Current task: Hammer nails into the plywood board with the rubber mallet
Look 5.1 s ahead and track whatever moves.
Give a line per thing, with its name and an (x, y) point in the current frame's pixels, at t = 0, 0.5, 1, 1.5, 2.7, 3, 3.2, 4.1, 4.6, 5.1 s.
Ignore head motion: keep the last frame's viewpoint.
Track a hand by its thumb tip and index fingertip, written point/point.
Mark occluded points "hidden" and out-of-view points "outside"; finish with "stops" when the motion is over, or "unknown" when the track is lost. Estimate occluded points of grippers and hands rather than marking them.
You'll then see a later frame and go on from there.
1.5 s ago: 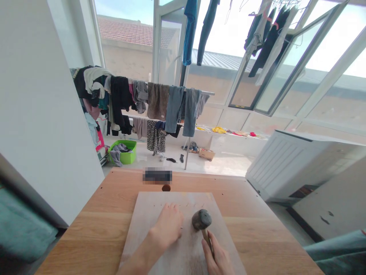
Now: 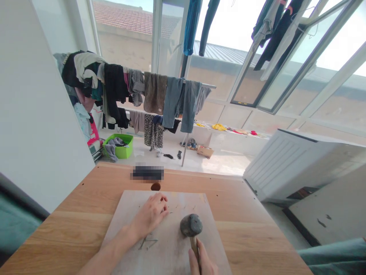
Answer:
rubber mallet: (194, 239) (194, 240) (195, 240) (194, 241) (179, 240) (177, 241) (177, 239) (180, 237) (179, 238) (176, 238)
metal nail: (170, 212) (165, 207) (165, 206) (169, 206) (166, 207) (166, 207) hidden hidden hidden hidden
metal nail: hidden hidden hidden (145, 234) (145, 234) (145, 234) (145, 234) (155, 206) (158, 207) (160, 206)
left hand: (165, 211)/(165, 213) (165, 204)/(165, 207) (165, 207)/(168, 210) (166, 207)/(172, 206) (166, 208)/(169, 205) (165, 208)/(169, 205) (159, 216)/(162, 208) (154, 205)/(156, 208) (156, 208)/(160, 209) (160, 206)/(161, 207)

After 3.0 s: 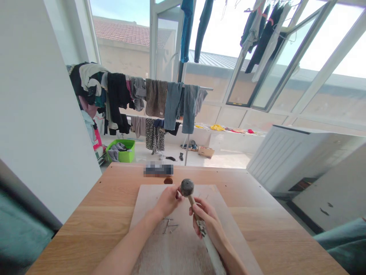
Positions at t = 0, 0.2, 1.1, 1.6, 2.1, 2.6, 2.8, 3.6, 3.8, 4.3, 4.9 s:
metal nail: (168, 219) (168, 219) (173, 195) (175, 196) (177, 195) (178, 195) (178, 196) (183, 197) stops
metal nail: (172, 225) (172, 225) (172, 225) (172, 225) (172, 225) (172, 225) (172, 225) (172, 225) (175, 222) (181, 214) (170, 194)
left hand: (181, 198)/(185, 196) (177, 204)/(179, 198) (171, 196)/(174, 199) (173, 199)/(177, 199) (177, 197)/(178, 198) (178, 197)/(176, 199) (177, 197)/(177, 199) (174, 215)/(173, 210) (173, 227)/(174, 223) (175, 221)/(177, 218) (167, 195)/(170, 196)

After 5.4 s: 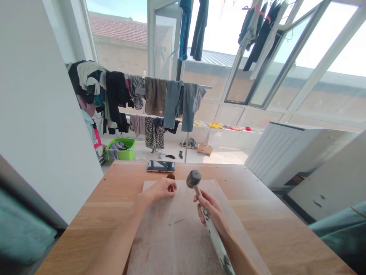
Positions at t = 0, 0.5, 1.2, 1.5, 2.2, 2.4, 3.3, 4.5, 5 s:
rubber mallet: (205, 212) (194, 216) (194, 217) (201, 212) (204, 210) (203, 211) (201, 212) (183, 216) (180, 218)
metal nail: (180, 221) (180, 221) (180, 221) (180, 221) (169, 189) (167, 190) stops
left hand: (172, 194)/(175, 193) (172, 193)/(173, 194) (172, 194)/(171, 191) (178, 208)/(175, 205) (167, 193)/(167, 192) (164, 193)/(164, 192) (166, 191)/(169, 192) stops
right hand: (200, 196)/(195, 198) (189, 200)/(182, 195) (188, 202)/(181, 196) (196, 195)/(190, 191) (199, 192)/(194, 191) (199, 193)/(193, 192) (197, 195)/(191, 193) (178, 200)/(173, 194) (175, 202)/(171, 197)

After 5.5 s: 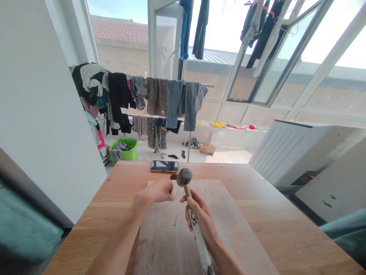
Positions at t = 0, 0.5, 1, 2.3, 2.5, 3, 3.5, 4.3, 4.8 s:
rubber mallet: (192, 213) (196, 212) (197, 212) (187, 216) (187, 216) (183, 216) (182, 218) (181, 218) (180, 219)
metal nail: (176, 220) (176, 220) (177, 221) (165, 190) (165, 190) (166, 191) (166, 192) stops
right hand: (188, 197)/(183, 193) (194, 193)/(190, 190) (194, 194)/(189, 191) (184, 198)/(179, 196) (183, 199)/(178, 196) (179, 202)/(173, 194) (177, 204)/(172, 195) (176, 204)/(171, 194) (174, 206)/(169, 197)

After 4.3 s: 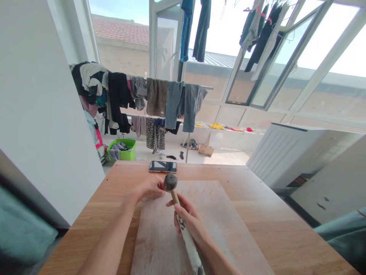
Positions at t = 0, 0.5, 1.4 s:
right hand: (175, 204)/(170, 195) (173, 206)/(168, 197) (182, 200)/(175, 194)

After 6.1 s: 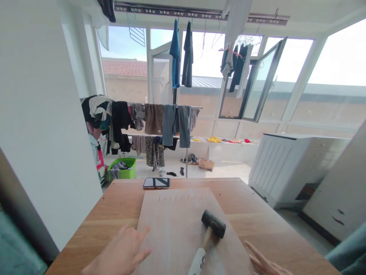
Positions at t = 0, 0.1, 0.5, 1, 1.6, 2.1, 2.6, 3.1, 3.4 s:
left hand: (147, 248)/(149, 230) (152, 232)/(155, 215) (168, 176)/(167, 175) (168, 194)/(168, 191) (166, 197)/(167, 198) (169, 195)/(169, 198) (169, 196)/(171, 200) (171, 198)/(172, 200) (173, 195)/(174, 198)

